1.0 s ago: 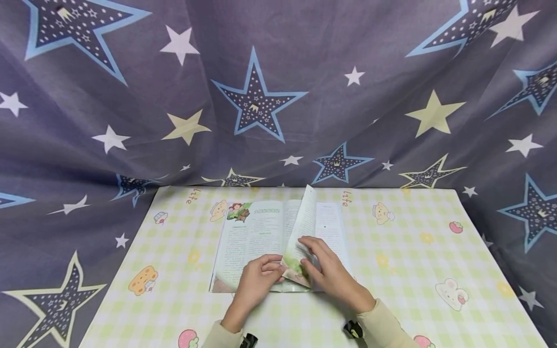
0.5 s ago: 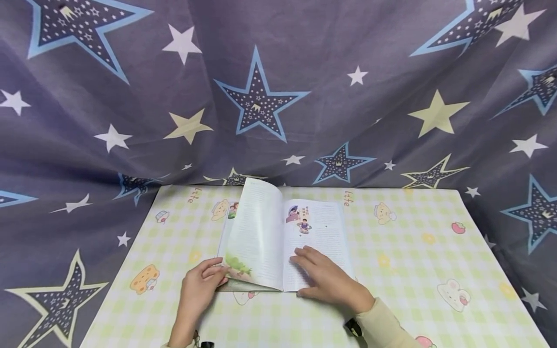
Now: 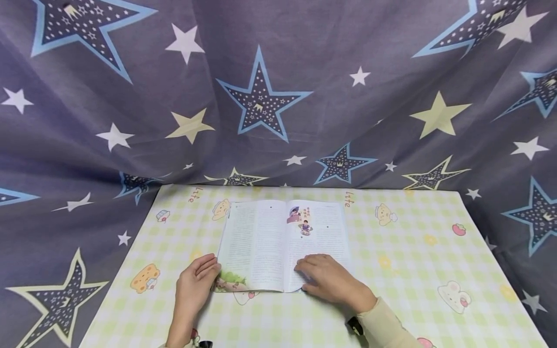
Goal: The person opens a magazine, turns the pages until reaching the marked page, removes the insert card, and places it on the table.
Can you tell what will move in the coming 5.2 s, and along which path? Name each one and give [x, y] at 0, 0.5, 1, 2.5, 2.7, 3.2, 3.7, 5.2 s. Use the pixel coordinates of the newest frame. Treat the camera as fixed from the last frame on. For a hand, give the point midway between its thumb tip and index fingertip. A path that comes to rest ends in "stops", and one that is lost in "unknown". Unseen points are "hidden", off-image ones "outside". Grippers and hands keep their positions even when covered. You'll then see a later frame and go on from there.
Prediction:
left hand: [211, 257] [217, 255] [232, 252] [254, 257] [233, 256] [209, 255] [215, 253] [254, 251]
right hand: [292, 276] [318, 262] [326, 244] [295, 253] [292, 268] [295, 273] [320, 257] [296, 249]

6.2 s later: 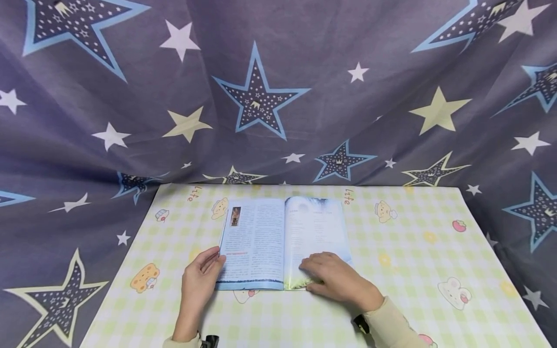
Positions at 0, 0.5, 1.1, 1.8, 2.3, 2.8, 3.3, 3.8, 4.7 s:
left hand: [215, 251] [223, 251] [248, 248] [274, 249] [252, 250] [221, 258] [211, 263] stops
right hand: [297, 275] [321, 257] [318, 239] [291, 247] [301, 237] [308, 216] [302, 218] [301, 221] [307, 213]

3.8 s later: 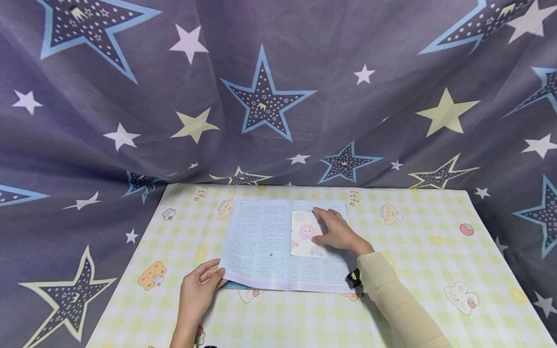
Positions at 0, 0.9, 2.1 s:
white insert card with pink cartoon: [307, 233] [310, 235] [341, 237]
right hand: [306, 222] [312, 214] [343, 212]

